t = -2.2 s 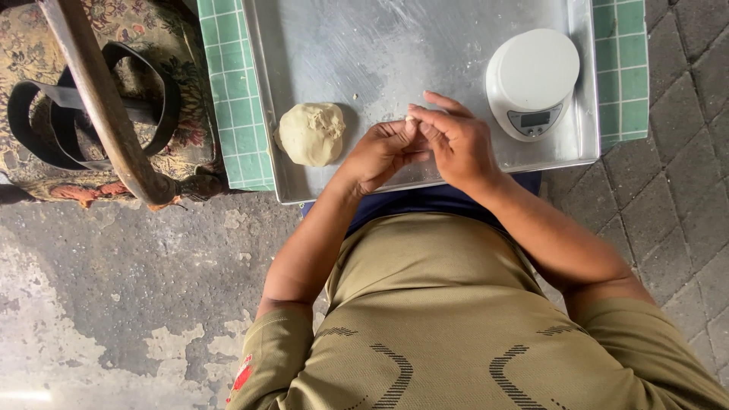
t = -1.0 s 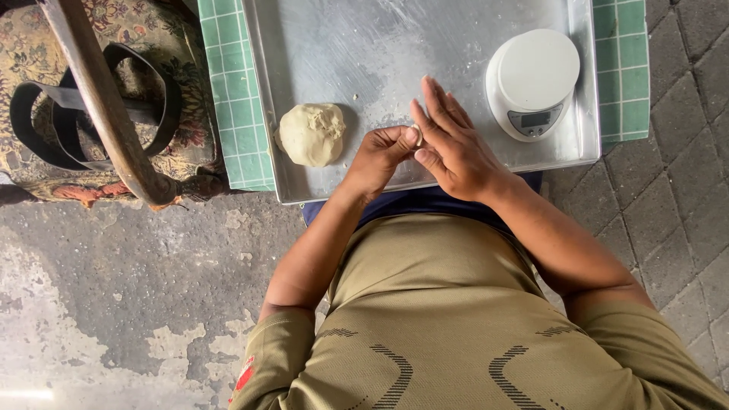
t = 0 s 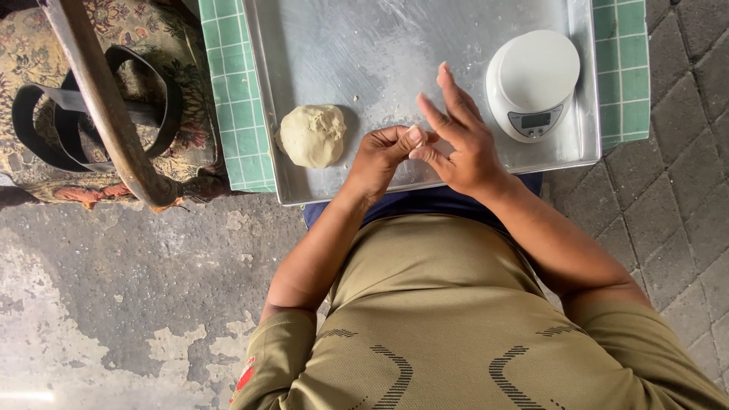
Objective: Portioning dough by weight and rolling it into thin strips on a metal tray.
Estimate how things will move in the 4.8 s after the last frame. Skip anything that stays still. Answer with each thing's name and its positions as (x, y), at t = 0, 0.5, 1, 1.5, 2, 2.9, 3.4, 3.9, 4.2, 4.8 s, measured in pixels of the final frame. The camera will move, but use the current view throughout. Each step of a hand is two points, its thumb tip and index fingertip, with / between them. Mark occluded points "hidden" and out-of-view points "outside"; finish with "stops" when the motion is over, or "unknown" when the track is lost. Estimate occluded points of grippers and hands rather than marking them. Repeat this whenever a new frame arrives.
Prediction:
left hand: (420, 131)/(422, 145) (414, 131)/(437, 140) (410, 146)/(435, 143) (418, 141)/(431, 154) (382, 112)/(402, 103) (306, 35)/(259, 16) (305, 35)/(262, 17) (304, 36)/(263, 18) (299, 29)/(262, 14) (412, 118)/(403, 77)
right hand: (407, 149)/(417, 104) (414, 146)/(413, 132) (412, 156)/(405, 142) (409, 158)/(404, 123) (436, 117)/(419, 82) (388, 144)/(393, 88) (359, 116)/(367, 54) (348, 81)/(353, 28) (362, 119)/(361, 69) (417, 104)/(406, 67)

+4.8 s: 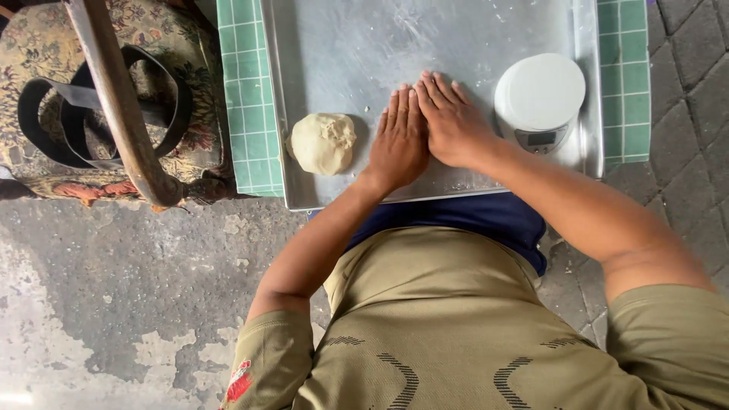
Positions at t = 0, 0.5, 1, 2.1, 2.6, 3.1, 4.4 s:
small piece of dough: hidden (417, 87) (419, 98) (423, 107) (424, 119) (425, 132) (429, 133)
left hand: (421, 131)/(414, 92) (410, 124)/(414, 90) (406, 136)/(405, 100) (412, 144)/(408, 106) (426, 157)/(420, 120) (431, 163)/(418, 132) (404, 148)/(401, 146)
right hand: (428, 118)/(418, 82) (429, 127)/(424, 87) (439, 130)/(436, 93) (436, 135)/(435, 102) (441, 154)/(429, 118) (443, 168)/(434, 130) (455, 144)/(456, 143)

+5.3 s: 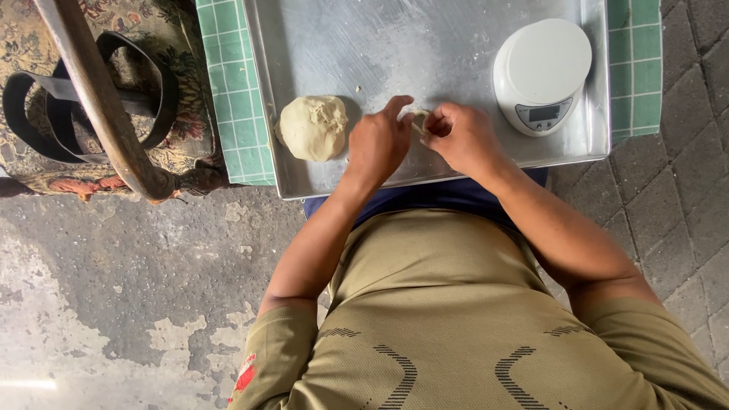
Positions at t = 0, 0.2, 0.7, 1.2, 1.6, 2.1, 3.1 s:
small piece of dough: (419, 121) (424, 125) (417, 130) (416, 136) (416, 142) (421, 149) (425, 154)
left hand: (411, 118)/(412, 103) (415, 120)/(419, 113) (401, 137)/(401, 133) (405, 140)/(400, 135) (408, 146)/(403, 138) (410, 155)/(404, 156) (409, 161)/(408, 160)
right hand: (416, 136)/(424, 128) (423, 141)/(432, 131) (432, 135)/(430, 130) (431, 136)/(429, 129) (428, 131)/(433, 138) (430, 134)/(437, 135) (442, 152)/(439, 147)

